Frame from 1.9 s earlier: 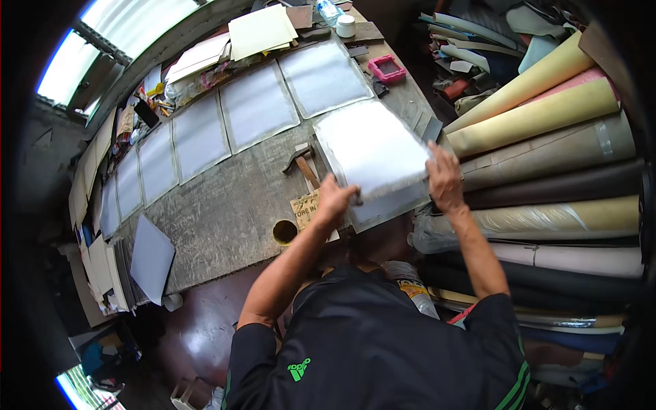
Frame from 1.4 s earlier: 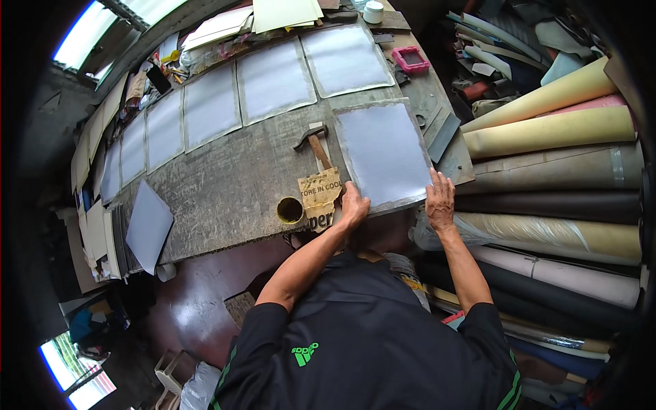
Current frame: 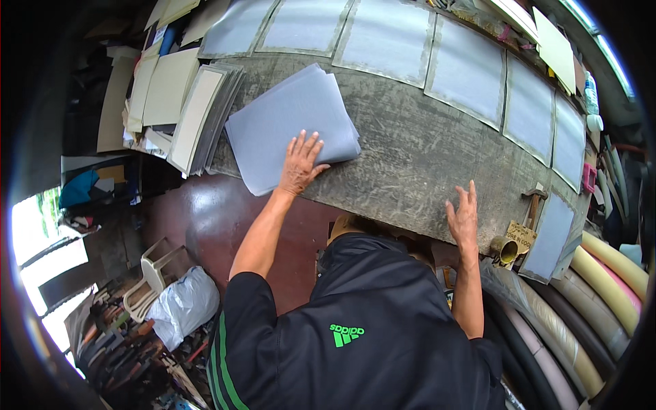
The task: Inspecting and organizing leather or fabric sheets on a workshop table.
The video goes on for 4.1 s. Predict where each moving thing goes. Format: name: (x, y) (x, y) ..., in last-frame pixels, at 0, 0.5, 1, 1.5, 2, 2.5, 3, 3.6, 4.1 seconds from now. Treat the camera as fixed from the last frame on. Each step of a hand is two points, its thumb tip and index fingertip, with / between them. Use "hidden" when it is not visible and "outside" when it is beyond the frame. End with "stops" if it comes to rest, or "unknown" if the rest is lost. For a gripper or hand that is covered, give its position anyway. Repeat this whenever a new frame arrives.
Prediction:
grey and purple leather sheet: (290, 128) (281, 124) (281, 124) (283, 123) (281, 122) (361, 154) (390, 175) (395, 186) (436, 191)
left hand: (326, 164)/(320, 139) (270, 124)/(286, 121) (284, 128)/(289, 124) (278, 125)/(290, 126) (281, 123)/(290, 124) (393, 197)/(397, 189) (344, 111)/(345, 96) (328, 182)/(325, 170) (389, 175)/(390, 151)

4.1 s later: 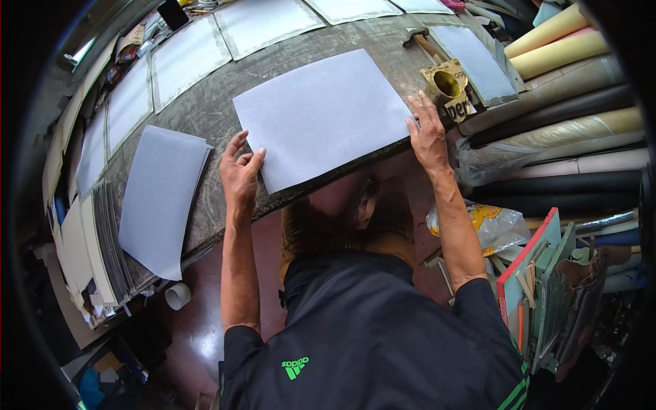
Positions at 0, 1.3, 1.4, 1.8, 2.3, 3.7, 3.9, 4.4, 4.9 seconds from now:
left hand: (263, 148)/(247, 131) (256, 110)/(254, 98) stops
right hand: (411, 119)/(411, 98) (427, 111)/(446, 64) (428, 113)/(446, 62) (448, 108)/(467, 63) (433, 144)/(430, 115) (344, 185)/(338, 172) (326, 194)/(317, 184) (321, 205)/(315, 191) (387, 163)/(390, 143)

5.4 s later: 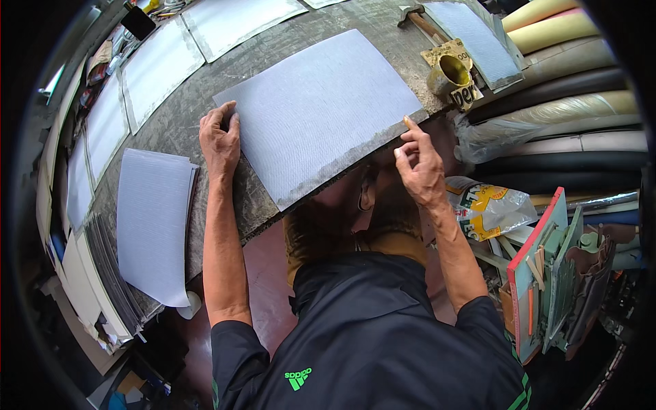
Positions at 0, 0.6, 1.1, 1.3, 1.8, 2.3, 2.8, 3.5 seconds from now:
grey and purple leather sheet: (320, 115) (320, 115) (320, 115) (320, 115) (332, 100) (380, 1) outside (323, 83)
left hand: (235, 117)/(232, 103) (234, 117)/(232, 103) (236, 112)/(234, 99) (237, 112)/(235, 99) (244, 97)/(248, 81) outside outside (312, 172)/(317, 158)
right hand: (396, 157)/(399, 132) (424, 142)/(423, 131) (379, 177)/(381, 174) (320, 227)/(321, 224) (282, 160)/(289, 142) outside outside (410, 113)/(403, 102)

